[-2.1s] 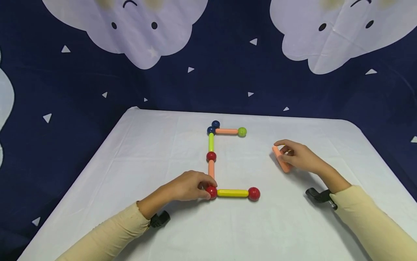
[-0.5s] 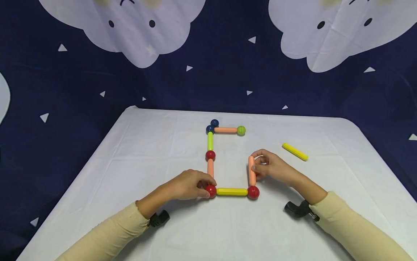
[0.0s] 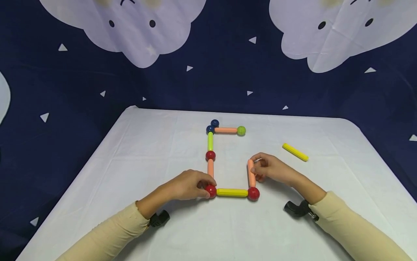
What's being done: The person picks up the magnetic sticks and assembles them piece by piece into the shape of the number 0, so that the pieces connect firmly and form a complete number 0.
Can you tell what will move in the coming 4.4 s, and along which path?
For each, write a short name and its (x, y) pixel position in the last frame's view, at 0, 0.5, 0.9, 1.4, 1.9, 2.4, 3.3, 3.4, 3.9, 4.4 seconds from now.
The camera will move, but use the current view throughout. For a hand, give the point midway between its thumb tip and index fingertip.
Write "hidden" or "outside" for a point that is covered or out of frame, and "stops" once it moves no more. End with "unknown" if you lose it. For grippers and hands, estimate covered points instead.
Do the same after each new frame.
dark blue magnetic ball: (215, 123) (215, 123) (215, 123) (215, 123) (215, 123) (215, 123) (217, 123) (218, 124) (221, 120) (228, 121)
left hand: (213, 194) (213, 193) (210, 173) (213, 156) stops
right hand: (251, 167) (251, 167) (258, 157) (258, 148) (252, 136) (236, 123) (218, 121) (219, 121) (220, 118) (227, 122)

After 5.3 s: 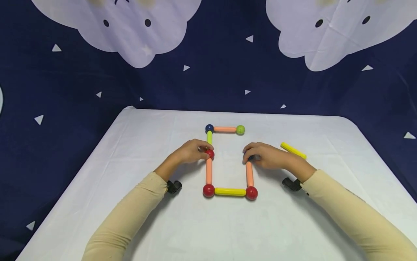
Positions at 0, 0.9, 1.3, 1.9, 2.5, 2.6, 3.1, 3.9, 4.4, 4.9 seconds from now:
yellow magnetic stick: (294, 151) (294, 151) (294, 151) (294, 151) (293, 153) (293, 153) (280, 145) (253, 133) (246, 138) (245, 141)
right hand: (250, 163) (247, 157) (246, 156) (285, 144) (290, 150) (289, 152) (275, 141) (252, 126) (246, 132) (245, 136)

